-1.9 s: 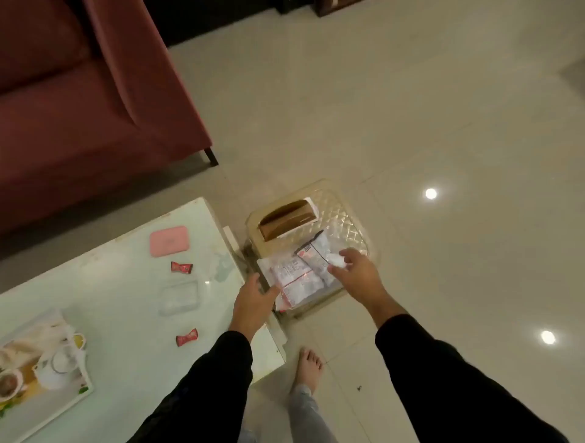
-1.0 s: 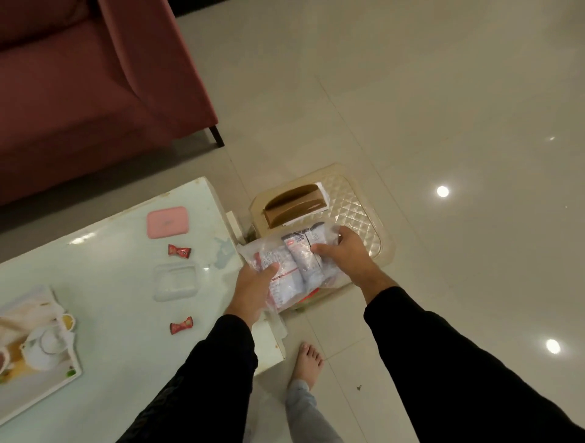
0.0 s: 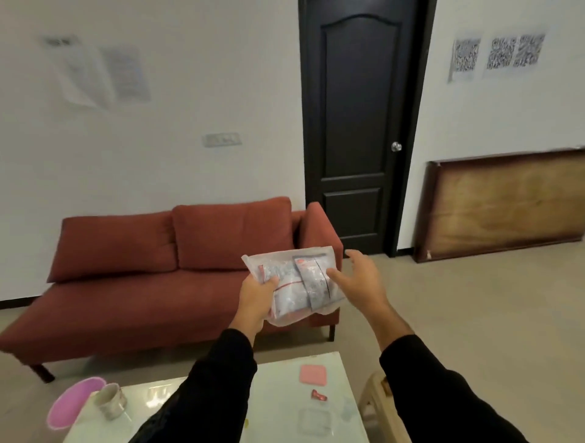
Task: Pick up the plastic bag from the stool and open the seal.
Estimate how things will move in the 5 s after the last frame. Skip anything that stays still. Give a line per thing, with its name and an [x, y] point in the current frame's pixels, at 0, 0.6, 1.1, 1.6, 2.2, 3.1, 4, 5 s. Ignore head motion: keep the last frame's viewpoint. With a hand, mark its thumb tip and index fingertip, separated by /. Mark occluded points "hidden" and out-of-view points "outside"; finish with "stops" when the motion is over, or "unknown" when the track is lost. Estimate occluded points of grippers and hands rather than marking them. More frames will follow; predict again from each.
clear zip bag with red seal: [294, 284] [231, 284] [261, 299] [276, 303] [255, 277] [218, 277] [259, 282] [247, 291]
dark salted peanuts packet: [314, 279] [285, 305] [254, 334] [281, 328] [253, 303] [188, 317] [236, 318] [214, 325]
red and yellow aloo bhujia packet: [285, 289] hidden hidden hidden [276, 249] [229, 319] [269, 337] [243, 353]
left hand: [276, 277]/[277, 270] [224, 256]/[222, 252] [294, 257]/[287, 255] [306, 251]/[302, 250] [268, 249]/[268, 232] [228, 209]/[234, 206] [221, 236]/[225, 237] [213, 215]/[216, 213]
right hand: [326, 271]/[343, 253] [241, 282]/[237, 261] [278, 269]/[277, 264] [289, 267]/[292, 259] [284, 255]/[277, 252] [280, 251]/[321, 229] [273, 202]/[272, 210] [241, 218]/[241, 226]

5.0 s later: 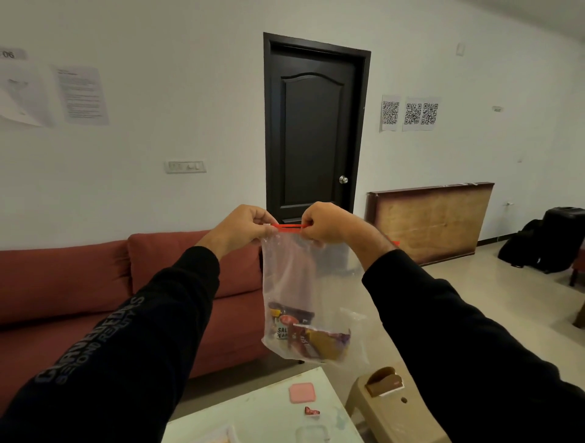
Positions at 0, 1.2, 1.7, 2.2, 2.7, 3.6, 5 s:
clear zip bag with red seal: [313, 290] [296, 280] [298, 292] [308, 277] [294, 278] [309, 281] [281, 283]
dark salted peanuts packet: [287, 323] [269, 304] [272, 313] [288, 303] [264, 302] [285, 314] [248, 318]
red and yellow aloo bhujia packet: [319, 342] [298, 326] [301, 343] [321, 326] [294, 328] [321, 335] [284, 339]
left hand: [277, 230]/[278, 229] [283, 205]/[285, 206] [282, 203]/[283, 207] [280, 195]/[286, 203] [272, 186]/[278, 187] [284, 208]/[282, 212] [267, 204]/[263, 214]
right hand: [301, 231]/[305, 237] [287, 205]/[287, 214] [287, 205]/[286, 214] [286, 196]/[285, 207] [281, 191]/[284, 201] [286, 206]/[286, 214] [286, 208]/[288, 219]

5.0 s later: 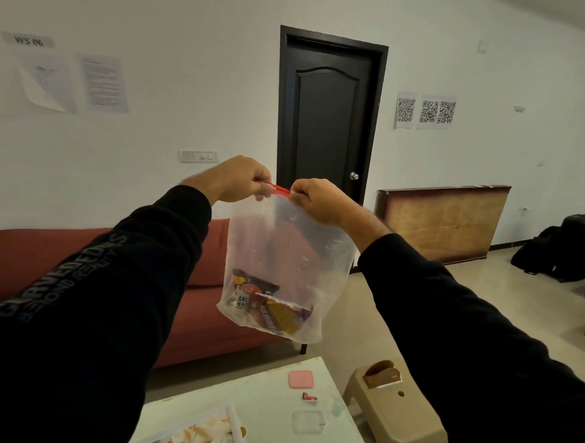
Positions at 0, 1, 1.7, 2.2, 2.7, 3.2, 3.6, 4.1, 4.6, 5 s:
clear zip bag with red seal: [282, 263] [276, 266] [286, 257] [267, 260] [260, 255] [263, 262] [269, 274] [279, 304] [280, 302] [276, 305]
dark salted peanuts packet: [250, 293] [246, 302] [261, 292] [239, 300] [231, 295] [237, 304] [255, 317] [269, 361] [271, 368] [253, 363]
red and yellow aloo bhujia packet: [282, 315] [282, 318] [295, 306] [277, 310] [271, 301] [277, 307] [284, 305] [281, 338] [277, 343] [273, 347]
left hand: [272, 188]/[268, 197] [273, 196]/[267, 202] [289, 197]/[283, 209] [272, 195]/[262, 210] [267, 189]/[257, 204] [274, 197]/[267, 210] [274, 220]/[265, 232] [283, 254]/[280, 261] [261, 259]/[260, 272] [250, 258]/[244, 268]
right hand: [290, 193]/[292, 203] [295, 196]/[295, 203] [295, 192]/[295, 199] [304, 196]/[303, 204] [311, 193]/[311, 200] [314, 200]/[314, 207] [301, 208]/[306, 227] [282, 255]/[280, 262] [303, 266]/[300, 275] [317, 283]/[320, 291]

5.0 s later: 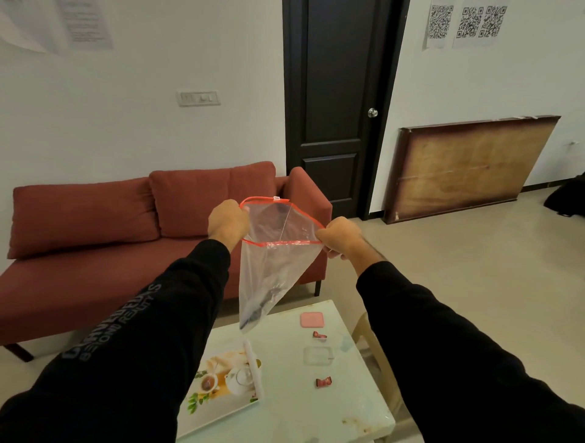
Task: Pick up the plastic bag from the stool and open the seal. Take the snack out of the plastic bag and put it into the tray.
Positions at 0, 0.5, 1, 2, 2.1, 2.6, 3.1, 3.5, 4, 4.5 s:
clear zip bag with red seal: [274, 256] [283, 285] [308, 337] [206, 419] [184, 432] outside [135, 420] [138, 408] [154, 435] outside
dark salted peanuts packet: [251, 312] [281, 336] [309, 358] [207, 437] outside [142, 415] [151, 346] [158, 339] [196, 366] [217, 397]
red and yellow aloo bhujia packet: [271, 297] hidden hidden hidden hidden hidden hidden [128, 427] outside [152, 441]
left hand: [243, 207]/[239, 218] [268, 232]/[264, 243] [291, 294]/[292, 303] [180, 363]/[178, 366] [161, 373]/[158, 379] [113, 393]/[114, 388] [134, 358]/[143, 360] [137, 369]/[143, 379] [155, 393]/[164, 398] [162, 412]/[172, 415]
right hand: [317, 231]/[321, 241] [283, 258]/[280, 258] [320, 344]/[309, 333] [191, 419]/[197, 419] [179, 428]/[183, 428] [141, 394]/[145, 397] [146, 313]/[149, 326] [151, 339]/[154, 332] [185, 367]/[193, 363] [206, 395]/[224, 388]

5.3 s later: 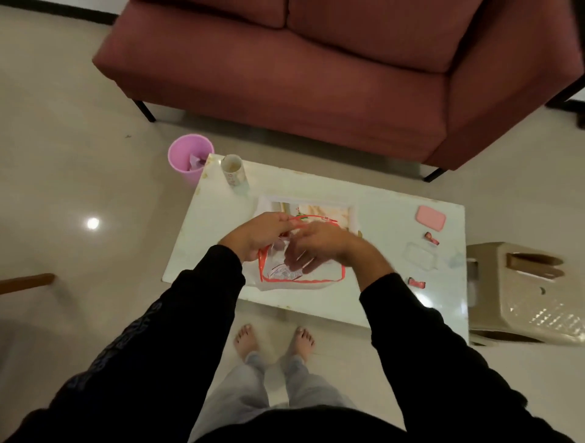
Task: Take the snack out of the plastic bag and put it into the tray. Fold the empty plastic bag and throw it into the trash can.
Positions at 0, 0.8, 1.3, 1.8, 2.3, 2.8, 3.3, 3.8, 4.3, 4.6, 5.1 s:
clear zip bag with red seal: [294, 263] [304, 257] [294, 282] [298, 280] [294, 282] [288, 279] [282, 277] [270, 213] [305, 172] [325, 137] [333, 121]
red and yellow aloo bhujia packet: [282, 267] [280, 273] [302, 263] [313, 217] [337, 192] [313, 237] [304, 242] [303, 257] stops
left hand: [297, 222]/[304, 228] [306, 207]/[311, 209] [286, 209]/[293, 207] [297, 216]/[303, 226] [298, 249]/[298, 243] [285, 251]/[288, 254] [275, 250]/[280, 250] [256, 159]/[267, 162] [258, 100]/[265, 99] [267, 166]/[246, 40] [211, 52]/[207, 33]
right hand: [294, 253]/[289, 259] [284, 259]/[287, 261] [319, 248]/[307, 251] [326, 202]/[319, 204] [332, 196]/[341, 187] [316, 248]/[318, 242] [314, 253]/[317, 239] [335, 200]/[305, 172] [335, 67]/[354, 73] outside/[393, 28] outside/[459, 5]

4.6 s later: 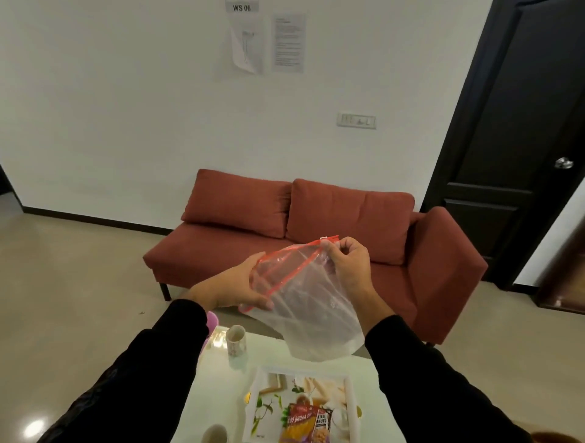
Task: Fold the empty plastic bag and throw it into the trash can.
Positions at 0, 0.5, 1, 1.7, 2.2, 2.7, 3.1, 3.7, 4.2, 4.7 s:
clear zip bag with red seal: [306, 297] [310, 289] [307, 280] [305, 309] [310, 301] [306, 311] [319, 318] [328, 317] [330, 318] [337, 296]
left hand: [276, 311]/[268, 254] [253, 260]/[252, 252] [251, 256]/[252, 249] [249, 274]/[251, 264] [249, 266]/[253, 264] [246, 274]/[250, 270] [276, 269]/[273, 272] [332, 263]/[329, 262] [328, 262]/[327, 265] [299, 263]/[295, 268]
right hand: [321, 242]/[332, 251] [345, 233]/[354, 245] [348, 238]/[351, 242] [337, 254]/[337, 249] [342, 245]/[338, 238] [340, 252]/[340, 258] [332, 249]/[330, 258] [328, 257]/[328, 260] [331, 254]/[326, 259] [356, 232]/[350, 239]

